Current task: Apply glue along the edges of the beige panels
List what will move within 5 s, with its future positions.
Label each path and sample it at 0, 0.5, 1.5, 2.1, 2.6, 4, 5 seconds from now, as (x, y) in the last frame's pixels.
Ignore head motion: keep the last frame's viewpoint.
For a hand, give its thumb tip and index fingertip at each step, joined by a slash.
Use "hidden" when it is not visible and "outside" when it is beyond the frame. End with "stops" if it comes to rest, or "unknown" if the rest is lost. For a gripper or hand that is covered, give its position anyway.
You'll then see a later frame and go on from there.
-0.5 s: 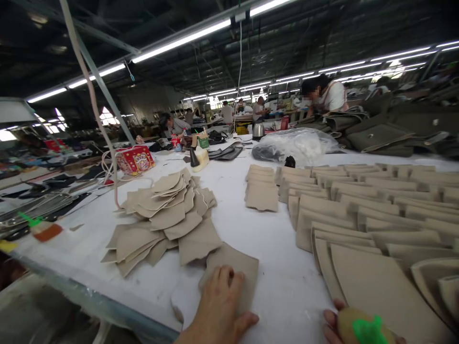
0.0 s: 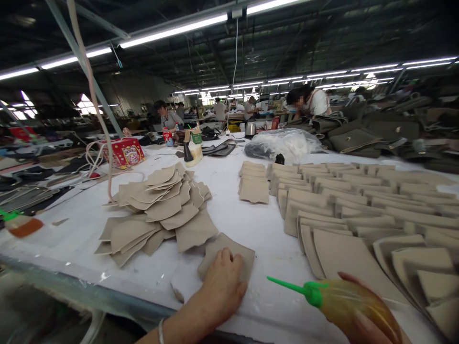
glue bottle with green nozzle: hidden (337, 292) (302, 277) (305, 275) (306, 280) (308, 289) (301, 317)
left hand: (242, 284)/(241, 266) (243, 279)/(246, 265) (246, 267)/(255, 261) (248, 268)/(255, 258) (247, 269)/(255, 258) (246, 270)/(255, 256) (246, 271)/(252, 256)

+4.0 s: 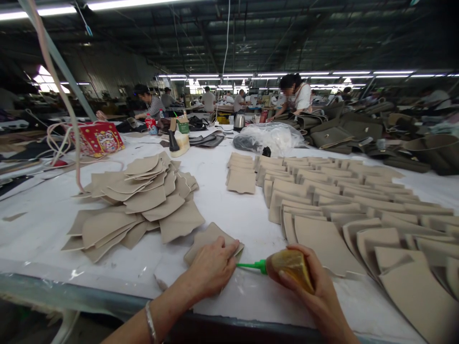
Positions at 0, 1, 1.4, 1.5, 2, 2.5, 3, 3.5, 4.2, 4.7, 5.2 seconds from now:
glue bottle with green nozzle: (289, 269) (282, 293) (285, 289) (286, 288) (284, 294) (285, 288) (289, 272) (292, 267) (293, 264) (289, 269) (281, 293)
right hand: (283, 267)/(290, 248) (280, 290)/(285, 268) (279, 291)/(286, 268) (279, 292)/(286, 268) (281, 290)/(286, 269) (278, 288)/(284, 266) (284, 274)/(293, 256) (285, 266)/(294, 249) (286, 262)/(295, 248) (283, 267)/(292, 252) (277, 285)/(283, 266)

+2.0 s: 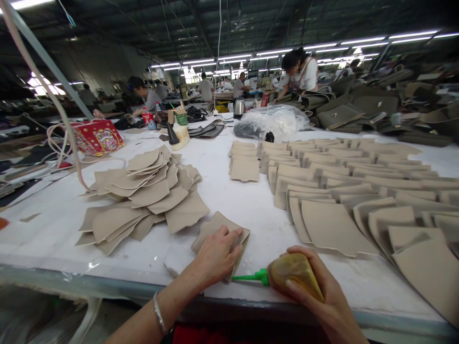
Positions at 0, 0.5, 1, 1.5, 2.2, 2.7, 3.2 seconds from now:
glue bottle with green nozzle: (293, 276) (294, 270) (298, 255) (300, 250) (301, 248) (297, 253) (290, 275)
right hand: (290, 273)/(294, 252) (287, 272)/(293, 250) (293, 257)/(301, 239) (293, 250)/(303, 233) (294, 246)/(303, 232) (291, 251)/(300, 236) (285, 268)/(291, 250)

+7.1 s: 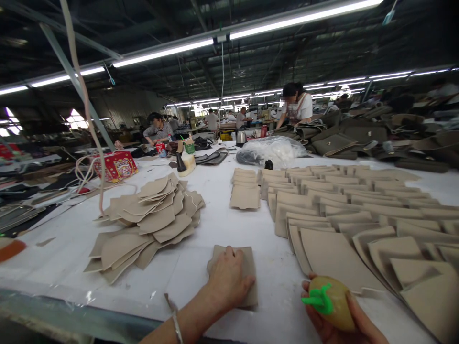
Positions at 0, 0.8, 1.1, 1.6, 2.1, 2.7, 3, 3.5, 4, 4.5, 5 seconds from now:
glue bottle with green nozzle: (331, 302) (337, 291) (312, 275) (281, 261) (283, 264) (287, 267) (288, 266) (282, 278) (281, 290) (281, 286) (280, 291)
beige panel: (233, 274) (221, 263) (219, 259) (217, 258) (217, 258) (218, 259) (217, 260) (217, 263) stops
left hand: (249, 275)/(242, 260) (237, 274)/(240, 266) (232, 263)/(243, 262) (236, 262)/(242, 263) (240, 264)/(246, 260) (237, 264)/(247, 259) (237, 263)/(249, 258) (236, 263)/(247, 254) (237, 263)/(245, 251) stops
right hand: (343, 289)/(321, 279) (339, 282)/(324, 269) (306, 269)/(312, 253) (272, 262)/(279, 243) (274, 262)/(280, 244) (278, 265)/(286, 248) (279, 265)/(286, 248) (275, 275)/(282, 257) (274, 284)/(280, 265) (274, 287)/(282, 265) (274, 288)/(279, 268)

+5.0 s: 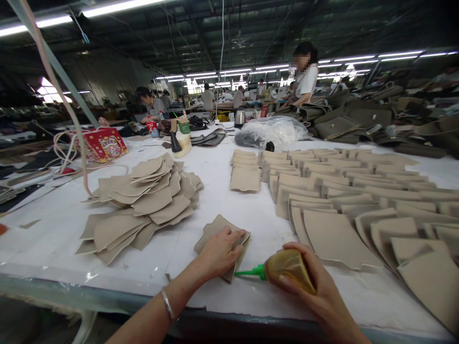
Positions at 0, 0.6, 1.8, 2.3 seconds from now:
glue bottle with green nozzle: (288, 270) (292, 272) (293, 259) (297, 250)
right hand: (282, 269)/(286, 248) (284, 275)/(289, 252) (286, 258)/(294, 240) (289, 250)/(298, 233)

